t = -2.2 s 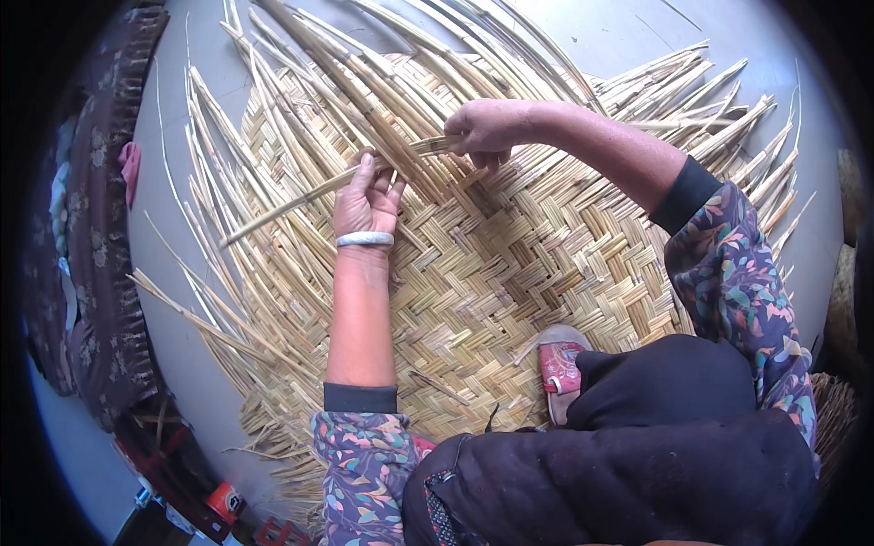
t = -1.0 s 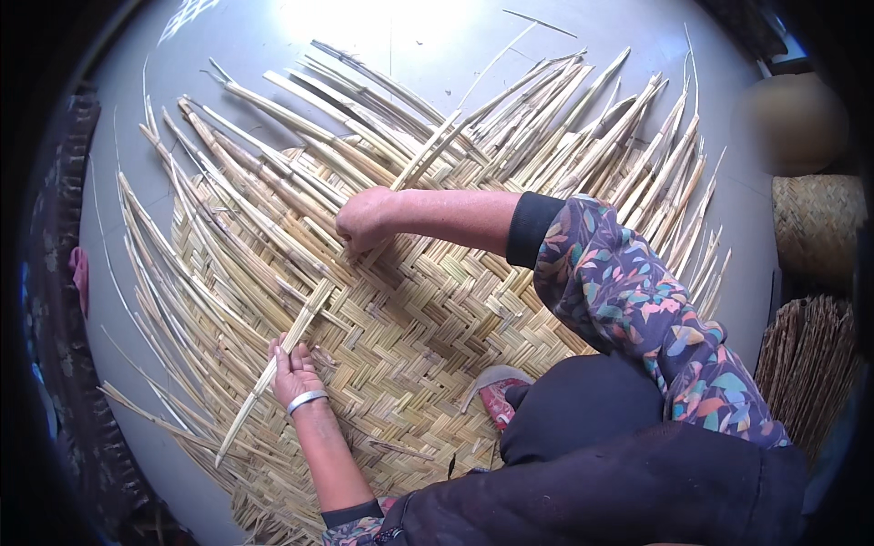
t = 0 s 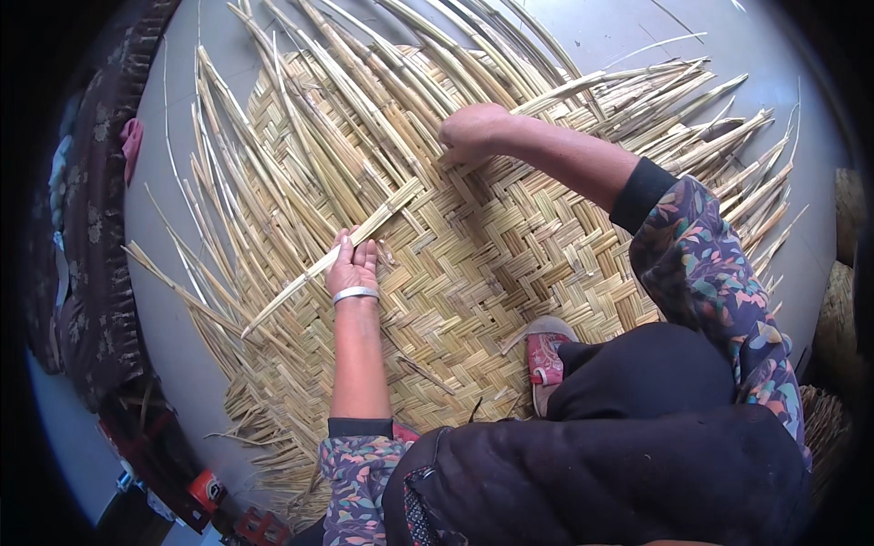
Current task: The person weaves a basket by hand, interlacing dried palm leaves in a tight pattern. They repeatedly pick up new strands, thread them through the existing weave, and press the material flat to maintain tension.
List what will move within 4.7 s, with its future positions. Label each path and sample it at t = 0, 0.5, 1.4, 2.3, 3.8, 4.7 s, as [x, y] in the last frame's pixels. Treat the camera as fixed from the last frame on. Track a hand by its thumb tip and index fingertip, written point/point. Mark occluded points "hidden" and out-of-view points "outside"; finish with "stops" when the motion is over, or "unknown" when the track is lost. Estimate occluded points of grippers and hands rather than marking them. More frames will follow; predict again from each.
long flat dried palm strip: [440, 167] [443, 172] [478, 141] [440, 163] [441, 166] [455, 158]
left hand: [342, 238]/[343, 232] [341, 236]/[341, 229] [484, 149]/[480, 143] [452, 135]/[444, 151] [451, 128]/[446, 151] [479, 142]/[467, 137]
right hand: [449, 163]/[460, 150] [464, 165]/[469, 160] [550, 103]/[546, 108] [502, 59]/[493, 60] [452, 75]/[460, 73] [449, 59]/[445, 64]

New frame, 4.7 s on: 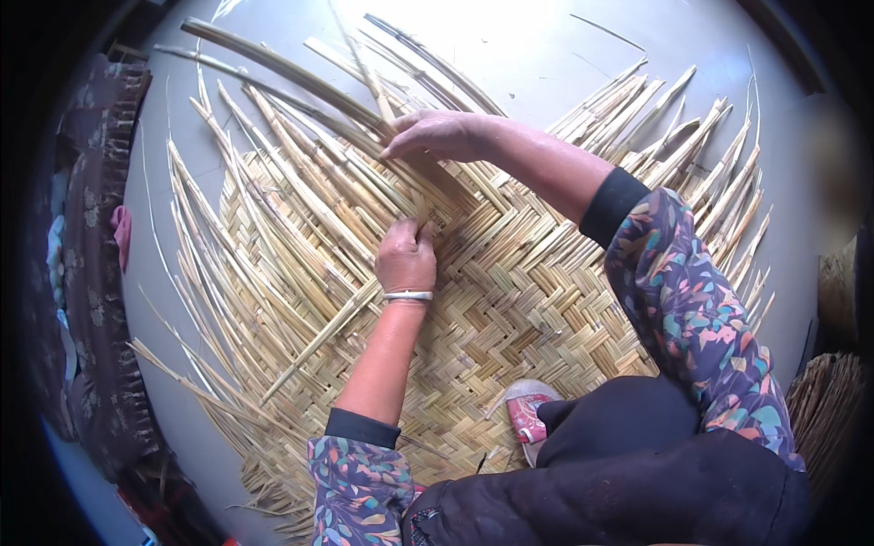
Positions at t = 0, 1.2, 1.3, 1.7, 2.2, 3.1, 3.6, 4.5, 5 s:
long flat dried palm strip: [410, 246] [426, 230] [427, 230] [431, 225] [435, 224] [429, 227] [429, 223] [423, 221] [419, 221]
left hand: [429, 226]/[417, 222] [468, 192]/[459, 167] [488, 184]/[474, 157] [496, 172]/[481, 176] [469, 159]/[466, 180] [461, 163]/[463, 179] [477, 163]/[470, 157] [476, 161]/[476, 163] [475, 162]/[470, 157]
right hand: [380, 155]/[382, 155] [508, 171]/[491, 161] [509, 179]/[491, 169] [547, 176]/[529, 178] [466, 135]/[461, 121] [468, 140]/[467, 134] [486, 140]/[475, 131] [518, 92]/[527, 106] [526, 81]/[527, 89]

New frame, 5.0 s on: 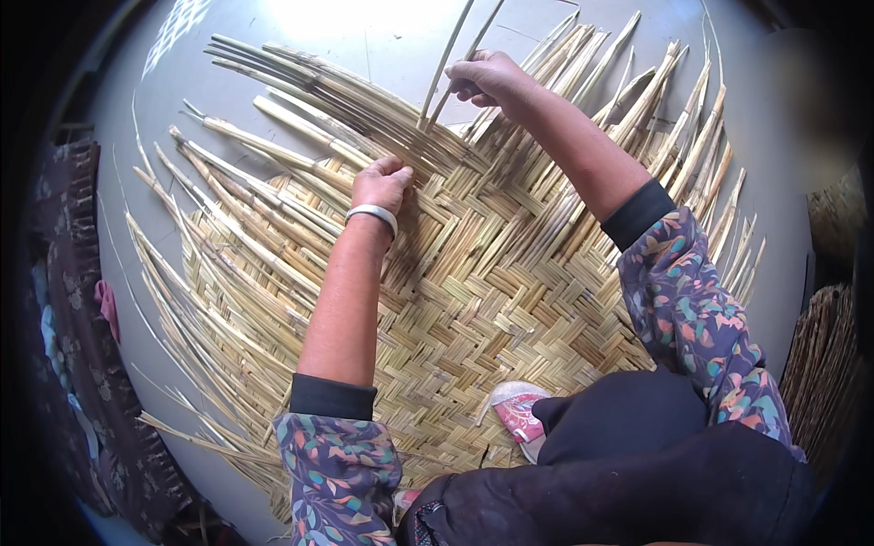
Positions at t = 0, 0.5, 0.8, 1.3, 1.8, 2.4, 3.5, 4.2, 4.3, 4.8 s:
left hand: [412, 169]/[407, 164] [409, 164]/[407, 165] [408, 164]/[406, 166] [409, 169]/[407, 168] [409, 169]/[401, 161] [406, 171]/[402, 164] [407, 170]/[403, 161] [387, 174]/[383, 161] [371, 193]/[365, 181] [419, 211]/[383, 189]
right hand: [445, 71]/[449, 78] [450, 67]/[447, 75] [456, 72]/[453, 73] [439, 75]/[430, 72] [448, 89]/[444, 89] [441, 96]/[444, 92] [424, 108]/[428, 106] [434, 118]/[437, 123] [433, 116]/[436, 121] [458, 107]/[463, 111]

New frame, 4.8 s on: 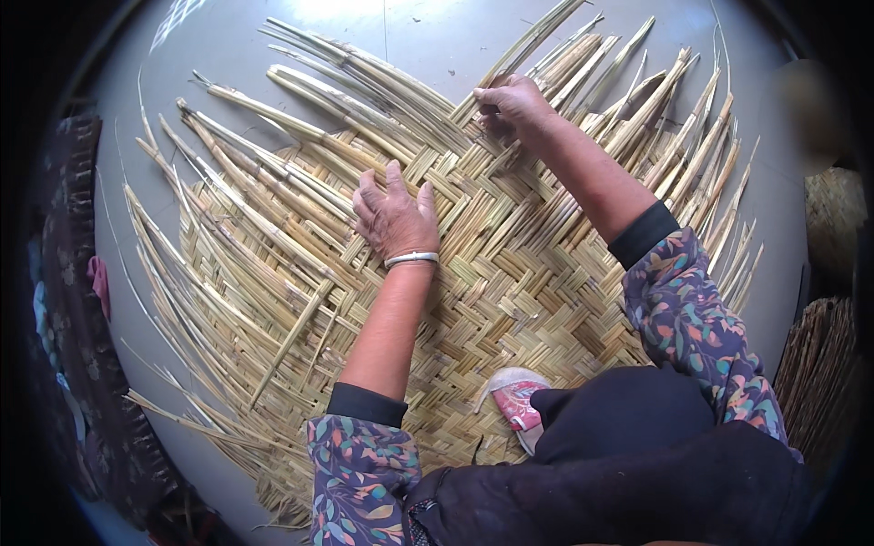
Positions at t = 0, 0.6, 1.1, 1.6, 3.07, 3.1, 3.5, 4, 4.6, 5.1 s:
long flat dried palm strip: [373, 225] [371, 230] [372, 234] [373, 230] [358, 250] [358, 250] [359, 250] [360, 249] [352, 266] [352, 266]
left hand: [427, 191]/[393, 166] [456, 191]/[415, 164] [468, 197]/[435, 167] [472, 216]/[452, 181] [324, 303]/[301, 298] [319, 305]/[300, 303] [332, 314]/[322, 317] [334, 297]/[319, 306] [360, 323]/[347, 306] [361, 331]/[345, 317]
right hand: [473, 91]/[477, 96] [485, 88]/[490, 96] [491, 96]/[494, 103] [504, 106]/[508, 104] [389, 240]/[366, 224] [385, 253]/[359, 234] [392, 263]/[367, 241] [372, 254]/[368, 243] [377, 259]/[369, 246] [360, 314]/[338, 282]

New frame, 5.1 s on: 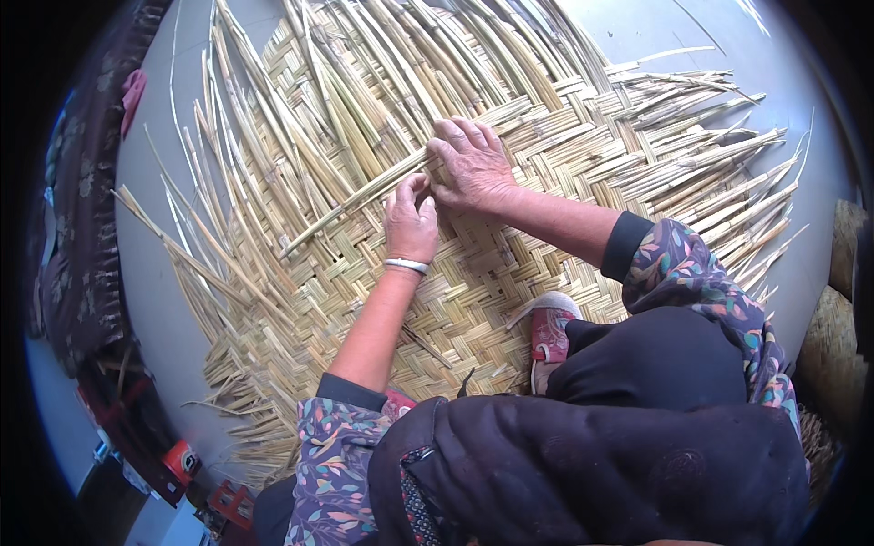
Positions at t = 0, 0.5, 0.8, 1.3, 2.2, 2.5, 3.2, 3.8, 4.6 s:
left hand: [431, 200]/[422, 179] [409, 140]/[413, 130] [410, 140]/[411, 137] [403, 150]/[399, 155] [422, 137]/[423, 130] [386, 50]/[399, 46] [346, 397]/[328, 385] [305, 426]/[307, 428] [298, 445]/[297, 443]
right hand: [439, 182]/[435, 141] [446, 185]/[445, 138] [445, 189]/[444, 142] [443, 189]/[441, 147] [460, 175]/[454, 132] [468, 171]/[459, 132] [534, 152]/[505, 126] [371, 277]/[354, 257] [440, 268]/[438, 260]

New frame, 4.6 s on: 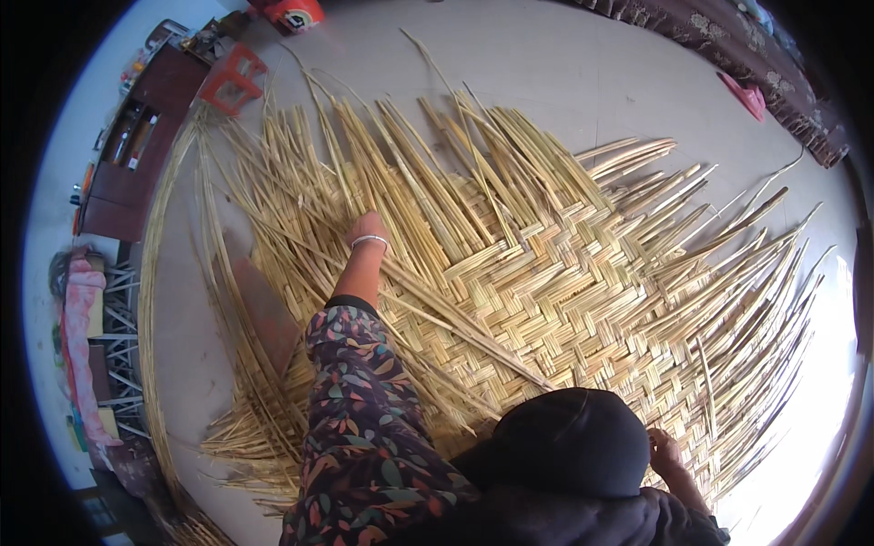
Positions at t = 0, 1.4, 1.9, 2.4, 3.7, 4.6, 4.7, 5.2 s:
long narrow dried palm strip: [371, 253] [350, 235] [327, 103] [595, 214] [697, 170] [605, 336] stops
left hand: [378, 226]/[376, 221] [345, 161]/[345, 168] outside [615, 194]/[609, 197] [657, 230]/[663, 212] [609, 333]/[596, 340] [650, 300]/[643, 304] [697, 236]/[691, 224]
right hand: [645, 441]/[646, 436] [642, 435]/[646, 435] [668, 360]/[666, 359] [726, 184]/[688, 158] [595, 368]/[597, 364] [666, 398]/[674, 387] [663, 401]/[672, 382] [650, 411]/[662, 388]

